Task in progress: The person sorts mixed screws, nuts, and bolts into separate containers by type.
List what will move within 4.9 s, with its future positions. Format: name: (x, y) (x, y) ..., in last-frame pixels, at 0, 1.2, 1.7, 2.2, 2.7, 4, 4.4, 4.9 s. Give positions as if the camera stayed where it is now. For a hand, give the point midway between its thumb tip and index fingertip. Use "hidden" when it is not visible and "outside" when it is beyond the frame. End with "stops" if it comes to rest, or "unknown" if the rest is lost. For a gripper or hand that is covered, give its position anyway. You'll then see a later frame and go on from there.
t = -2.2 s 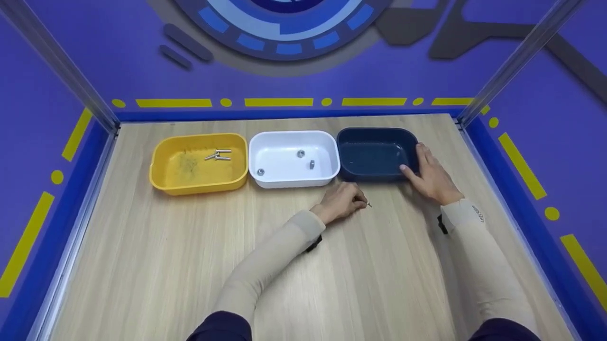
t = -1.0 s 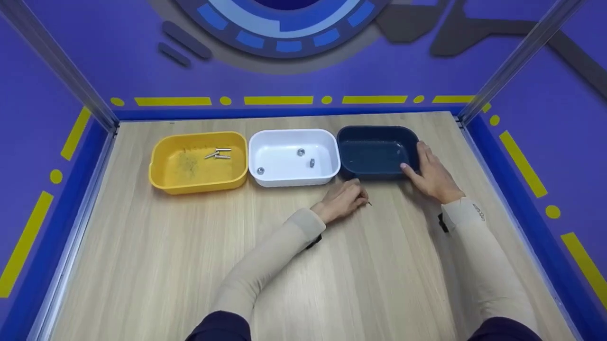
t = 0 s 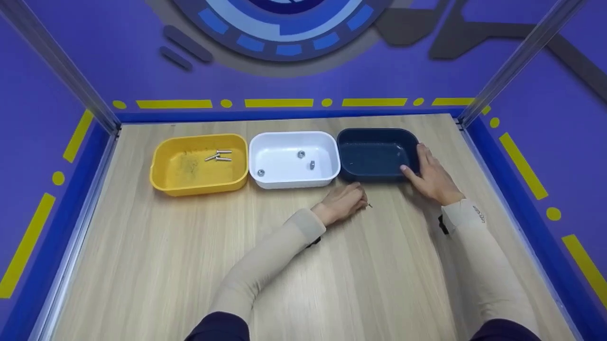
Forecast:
left hand: (368, 207) (387, 174) (388, 153) (384, 140) (385, 143) (384, 177) (384, 192) (378, 205)

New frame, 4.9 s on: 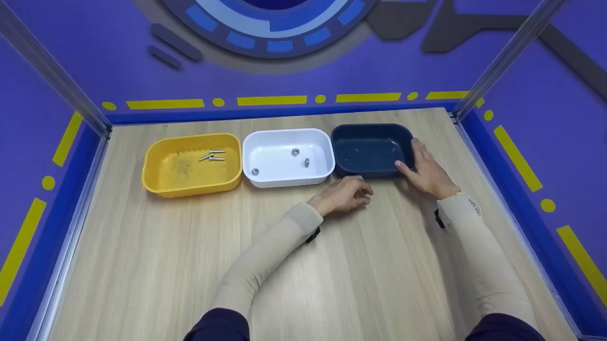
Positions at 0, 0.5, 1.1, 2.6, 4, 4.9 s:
left hand: (373, 201) (371, 205) (370, 206) (379, 188) (383, 161) (380, 145)

